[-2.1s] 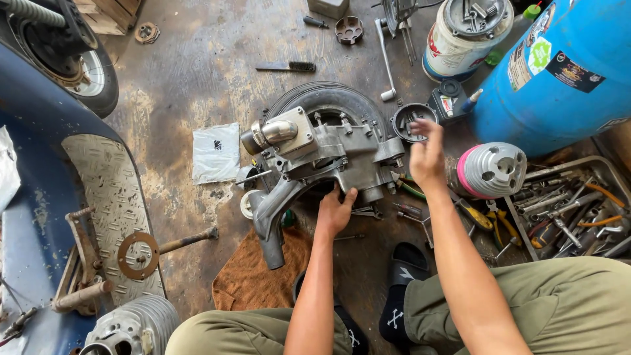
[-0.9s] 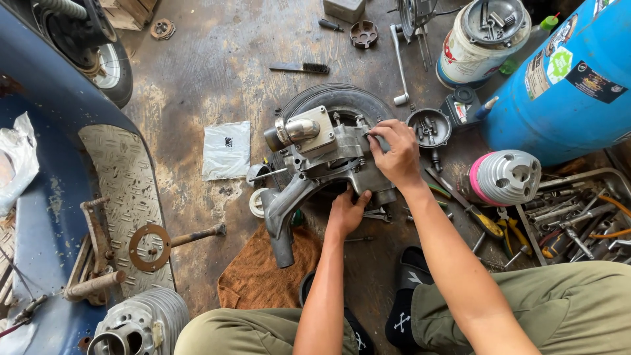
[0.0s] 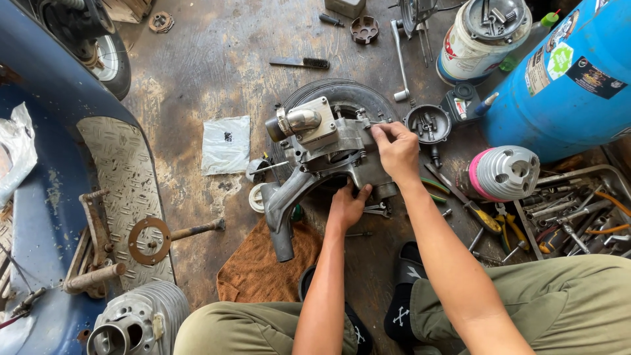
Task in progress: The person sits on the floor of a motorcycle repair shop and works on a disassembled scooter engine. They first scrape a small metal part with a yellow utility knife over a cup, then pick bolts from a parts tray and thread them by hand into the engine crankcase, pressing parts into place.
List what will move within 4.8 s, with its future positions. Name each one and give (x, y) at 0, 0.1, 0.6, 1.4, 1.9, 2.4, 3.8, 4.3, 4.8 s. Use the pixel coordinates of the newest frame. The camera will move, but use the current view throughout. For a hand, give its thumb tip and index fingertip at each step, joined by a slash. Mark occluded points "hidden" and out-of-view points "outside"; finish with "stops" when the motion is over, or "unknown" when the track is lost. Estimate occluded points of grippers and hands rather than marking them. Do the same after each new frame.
grey metal engine crankcase: (331, 151) (332, 151) (332, 151) (331, 151) (328, 151) (331, 149) (319, 167) (309, 153) (319, 156)
left hand: (373, 185)/(354, 184) (373, 186)/(353, 184) (370, 186)/(351, 185) (373, 189)/(354, 187) (373, 189)/(355, 187) (374, 188)/(354, 186) (241, 123)/(258, 121) (265, 94)/(291, 120) (261, 112)/(281, 127)
right hand: (374, 129)/(373, 130) (387, 129)/(382, 126) (376, 129)/(375, 124) (374, 139)/(368, 96) (375, 139)/(375, 97) (379, 132)/(378, 105) (347, 125)/(333, 113) (286, 112)/(283, 115) (325, 107)/(312, 90)

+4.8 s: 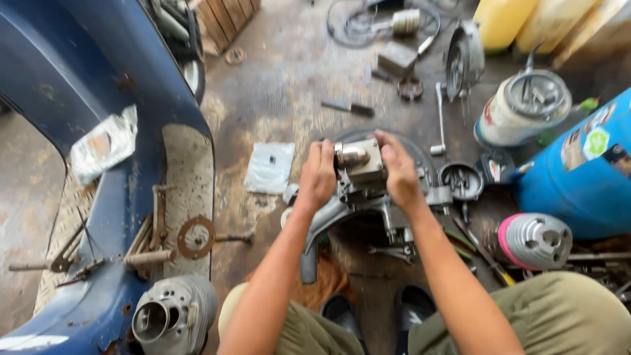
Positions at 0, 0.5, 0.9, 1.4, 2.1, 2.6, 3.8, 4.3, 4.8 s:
left hand: (326, 141)/(336, 156) (322, 150)/(331, 157) (328, 150)/(337, 146) (320, 148)/(336, 154) (315, 145)/(334, 149) (318, 146)/(336, 149) (324, 144)/(333, 154) (334, 183)/(330, 180) (332, 182)/(330, 178)
right hand: (383, 147)/(373, 131) (373, 164)/(368, 141) (354, 187)/(370, 140) (356, 186)/(373, 152) (340, 184)/(371, 144) (399, 162)/(389, 146) (370, 187)/(379, 171) (367, 187)/(380, 180) (369, 186)/(379, 179)

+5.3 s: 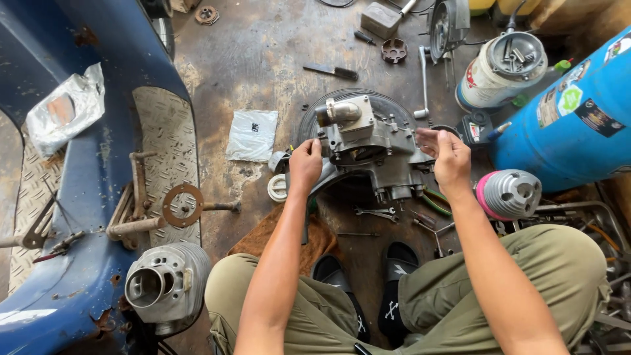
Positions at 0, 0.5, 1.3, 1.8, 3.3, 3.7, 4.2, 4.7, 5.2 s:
grey metal engine crankcase: (357, 148) (356, 145) (357, 143) (359, 146) (361, 150) (363, 146) (373, 128) (358, 150) (358, 147)
left hand: (317, 142)/(322, 140) (316, 142)/(320, 139) (313, 140)/(318, 136) (317, 139)/(318, 134) (334, 125)/(332, 137) (342, 127)/(338, 133) (362, 120)/(346, 123) (361, 149)/(340, 153) (358, 149)/(340, 154)
right hand: (443, 131)/(424, 132) (373, 176)/(402, 146) (352, 212)/(361, 217) (414, 180)/(423, 188) (402, 176)/(420, 190) (402, 156)/(425, 170) (398, 100)/(417, 109) (371, 122)/(383, 121) (371, 120)/(382, 111)

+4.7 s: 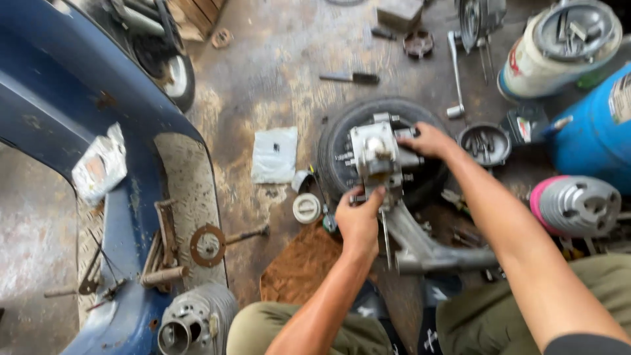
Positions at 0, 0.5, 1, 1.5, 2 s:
grey metal engine crankcase: (383, 176) (382, 173) (392, 181) (401, 192) (401, 195)
left hand: (380, 189)/(358, 189) (377, 188)/(358, 190) (390, 190)/(367, 187) (344, 191)/(354, 179) (364, 187)/(366, 194)
right hand: (397, 138)/(412, 132) (396, 138)/(410, 123) (451, 143)/(448, 132) (443, 194)/(434, 185) (434, 205)/(429, 191)

